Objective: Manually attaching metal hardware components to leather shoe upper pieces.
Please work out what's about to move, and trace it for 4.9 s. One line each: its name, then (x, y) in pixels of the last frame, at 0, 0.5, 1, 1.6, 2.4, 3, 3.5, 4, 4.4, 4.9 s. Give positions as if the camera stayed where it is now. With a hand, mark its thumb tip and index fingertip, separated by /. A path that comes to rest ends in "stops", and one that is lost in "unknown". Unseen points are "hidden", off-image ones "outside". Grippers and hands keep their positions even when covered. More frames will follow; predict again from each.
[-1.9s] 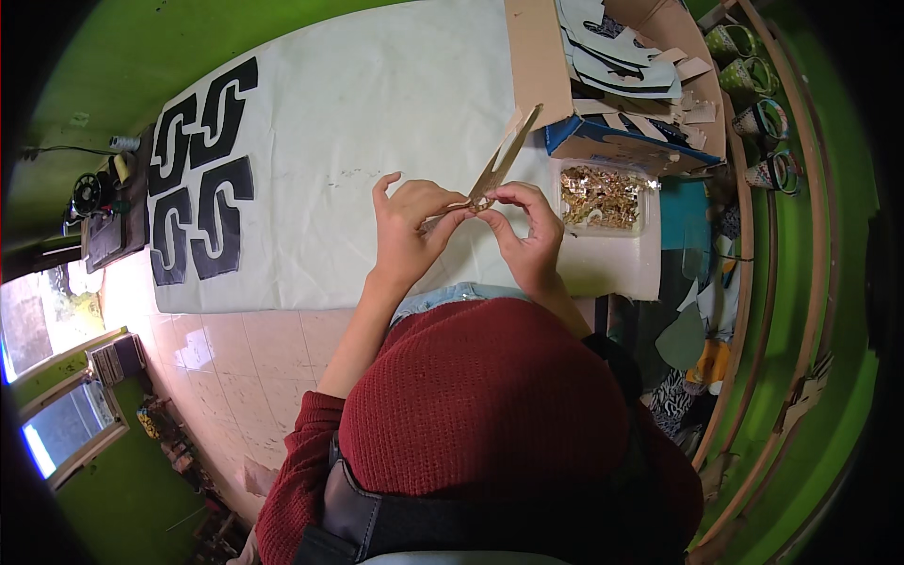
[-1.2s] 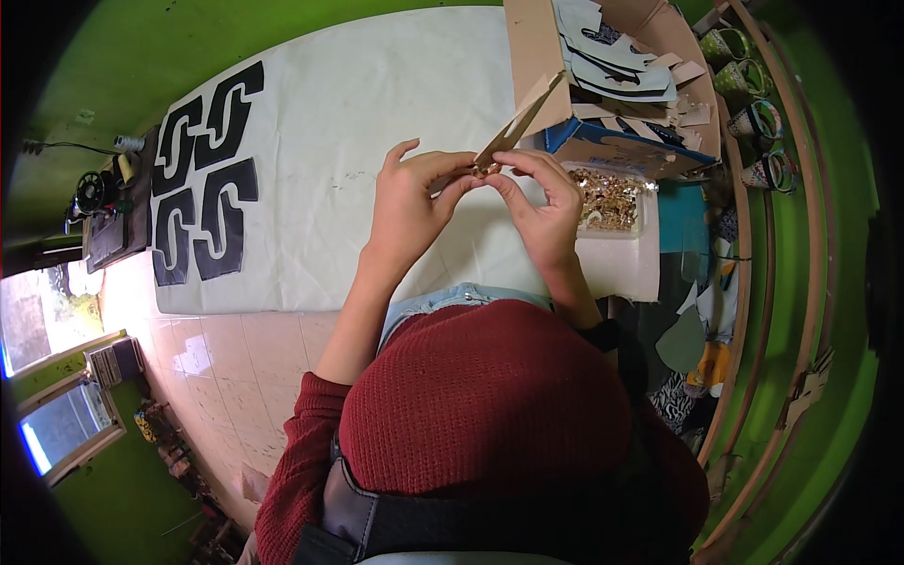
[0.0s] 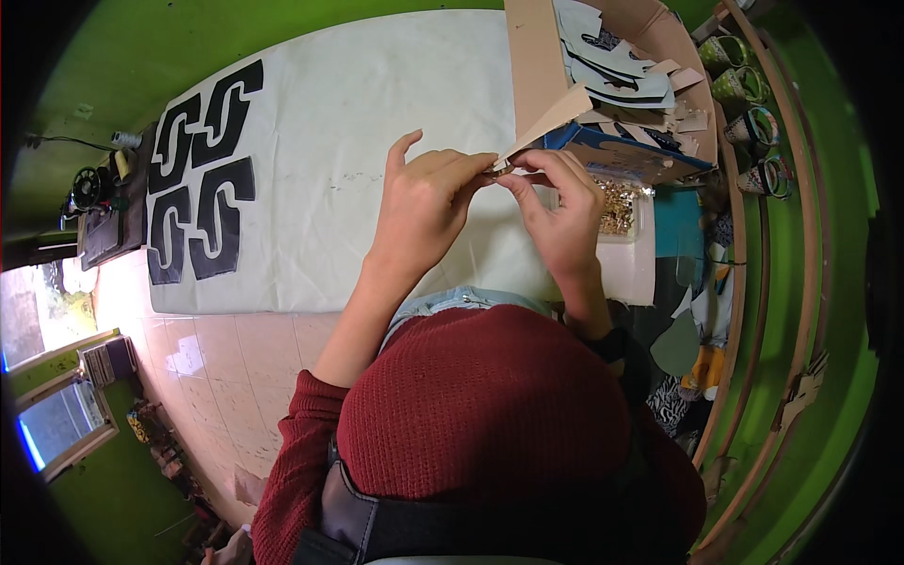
beige leather shoe upper with gold ornament: (506, 160) (502, 152) (502, 147) (492, 140) (487, 161) (505, 170) (503, 167) (504, 176) (509, 188) (493, 187)
left hand: (482, 178)/(492, 161) (478, 166)/(490, 150) (481, 159)/(490, 142) (474, 158)/(486, 134) (476, 178)/(488, 159) (496, 189)/(514, 170) (499, 182)/(495, 157) (500, 188)/(506, 169) (498, 203)/(505, 192) (485, 188)/(488, 169)
right hand: (505, 175)/(517, 158) (501, 173)/(514, 157) (510, 165)/(515, 148) (504, 156)/(514, 144) (494, 176)/(505, 167) (511, 186)/(518, 178) (522, 174)/(518, 162) (513, 184)/(513, 170) (514, 183)/(508, 140) (515, 192)/(505, 170)

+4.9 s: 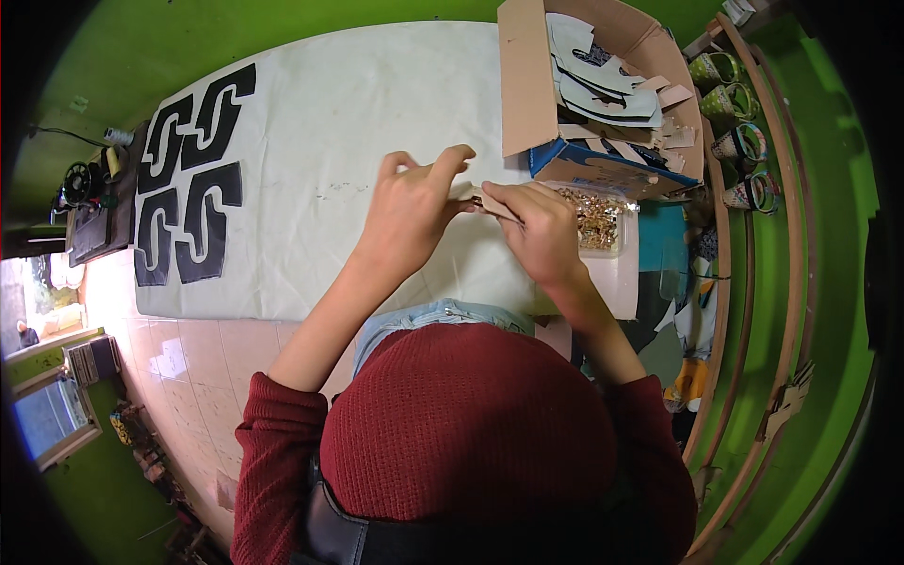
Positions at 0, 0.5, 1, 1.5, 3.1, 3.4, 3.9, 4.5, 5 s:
beige leather shoe upper with gold ornament: (477, 202) (478, 212) (462, 229) (453, 217) (470, 258) (466, 255) (498, 164) (432, 160) (443, 165)
left hand: (469, 203)/(472, 184) (443, 203)/(459, 186) (433, 230)/(442, 220) (441, 232)/(430, 222) (448, 244)/(442, 249) (444, 238)/(436, 241) (370, 230)/(333, 119) (399, 150)/(419, 156) (422, 164)/(439, 166)
right hand: (499, 207)/(489, 185) (513, 220)/(495, 198) (480, 232)/(476, 220) (457, 231)/(464, 211) (487, 255)/(508, 237) (479, 259)/(518, 255) (521, 183)/(542, 201) (455, 178)/(463, 130) (441, 186)/(454, 165)

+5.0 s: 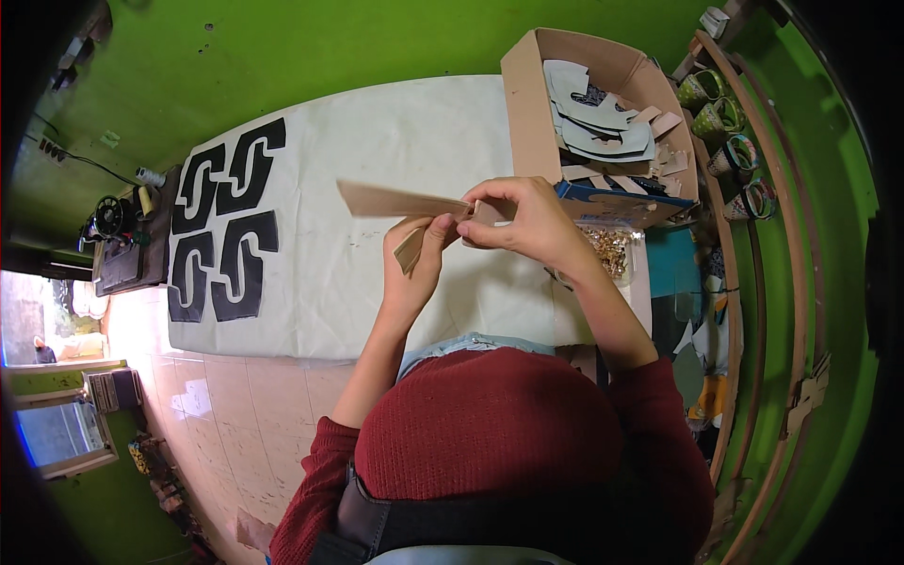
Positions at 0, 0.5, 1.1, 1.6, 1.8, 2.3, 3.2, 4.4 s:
beige leather shoe upper with gold ornament: (465, 212) (462, 225) (451, 207) (460, 233) (458, 235) (454, 238) (437, 243) (416, 278)
left hand: (447, 212)/(461, 213) (442, 203)/(456, 213) (424, 196)/(443, 206) (433, 225)/(370, 197) (433, 233)/(422, 215) (448, 237)/(447, 231) (417, 241)/(421, 234) (386, 309)/(377, 285)
right hand: (464, 230)/(474, 212) (466, 233)/(468, 221) (476, 239)/(461, 208) (475, 237)/(466, 222) (470, 239)/(463, 228) (462, 238)/(460, 222) (475, 256)/(477, 251) (461, 249)/(459, 248)

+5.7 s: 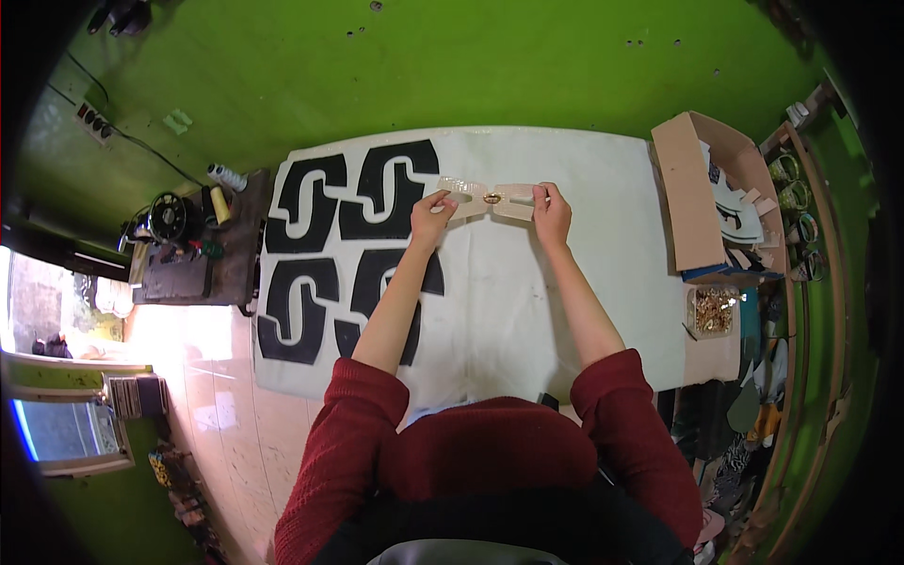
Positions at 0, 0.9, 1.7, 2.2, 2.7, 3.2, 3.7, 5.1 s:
beige leather shoe upper with gold ornament: (492, 199) (495, 158) stops
left hand: (457, 203)/(449, 192) (457, 173)/(447, 162) (474, 174)/(469, 153) (474, 172)/(470, 150) (476, 179)/(477, 152) (494, 182)/(488, 155) (467, 174)/(479, 147) (480, 190)/(463, 167)
right hand: (536, 187)/(536, 189) (530, 147)/(533, 149) (534, 150)/(536, 147) (534, 151)/(536, 146) (511, 164)/(527, 148) (495, 184)/(518, 153) (515, 173)/(515, 154) (540, 187)/(541, 174)

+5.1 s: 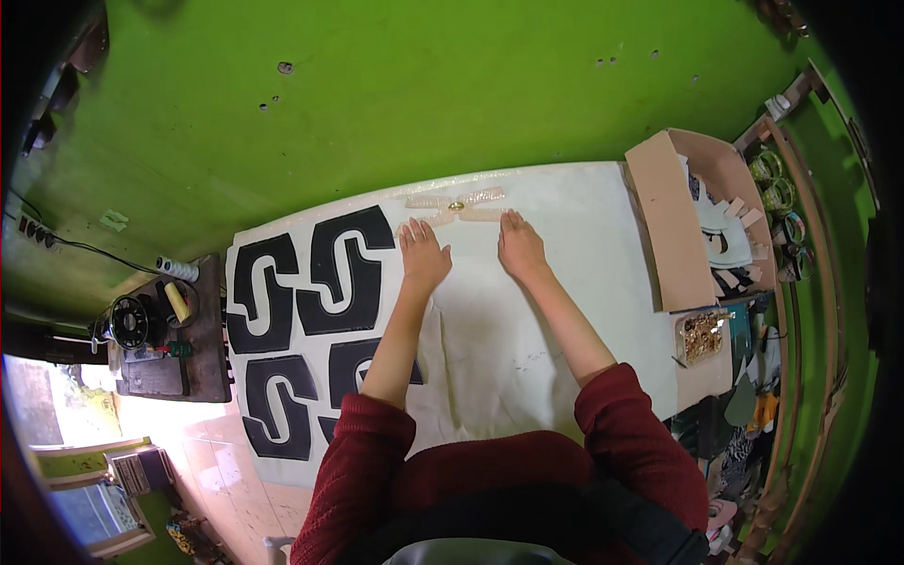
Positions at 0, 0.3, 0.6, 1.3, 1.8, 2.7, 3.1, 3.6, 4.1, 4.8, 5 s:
left hand: (442, 248)/(420, 223) (424, 238)/(415, 237) (441, 232)/(436, 210) (444, 234)/(445, 206) (487, 329)/(486, 286) (634, 376)/(652, 337) (695, 331)/(708, 296) (703, 262)/(695, 257) (673, 254)/(663, 241) (733, 275)/(736, 238) (736, 268)/(734, 231)
right hand: (506, 236)/(506, 218) (501, 228)/(499, 216) (489, 215)/(490, 198) (496, 219)/(492, 203) (508, 334)/(510, 291) (646, 383)/(663, 346) (708, 333)/(716, 305) (715, 266)/(703, 260) (701, 264)/(693, 241) (759, 263)/(757, 257) (757, 266)/(756, 262)

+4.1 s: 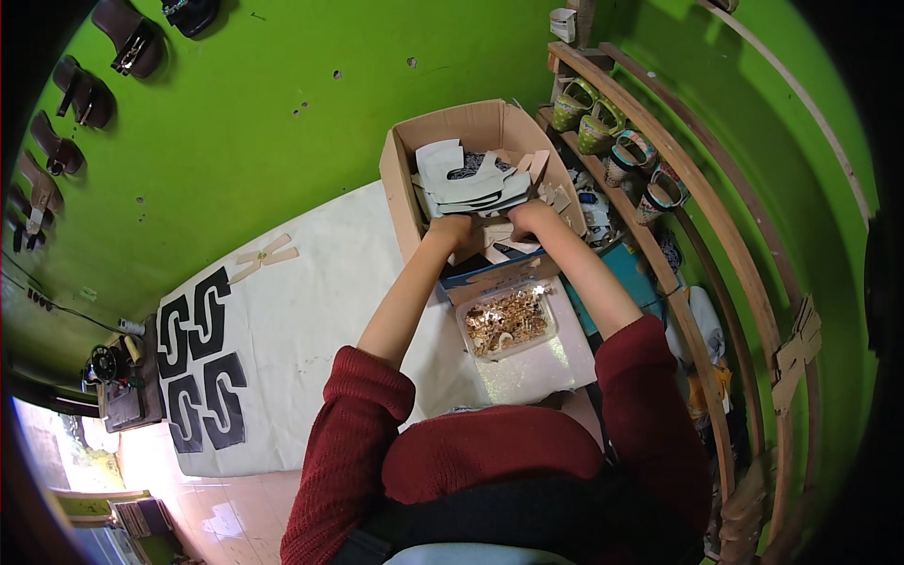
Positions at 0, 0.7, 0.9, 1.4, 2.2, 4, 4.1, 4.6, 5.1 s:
plain beige leather shoe upper: hidden (526, 215) (523, 211) (500, 223) (450, 285) (403, 366) stops
left hand: (470, 241)/(464, 231) (520, 238)/(518, 195) (518, 229)/(496, 188) (495, 246)/(484, 236) (437, 296)/(434, 282) (462, 352)/(451, 322) (481, 353)/(475, 325) (482, 351)/(475, 326) (516, 378)/(516, 369)
right hand: (519, 241)/(509, 221) (546, 210)/(545, 204) (547, 215)/(549, 211) (530, 205)/(527, 203) (456, 279)/(446, 236) (484, 320)/(478, 313) (495, 324)/(486, 312) (512, 312)/(514, 294) (500, 315)/(503, 289)

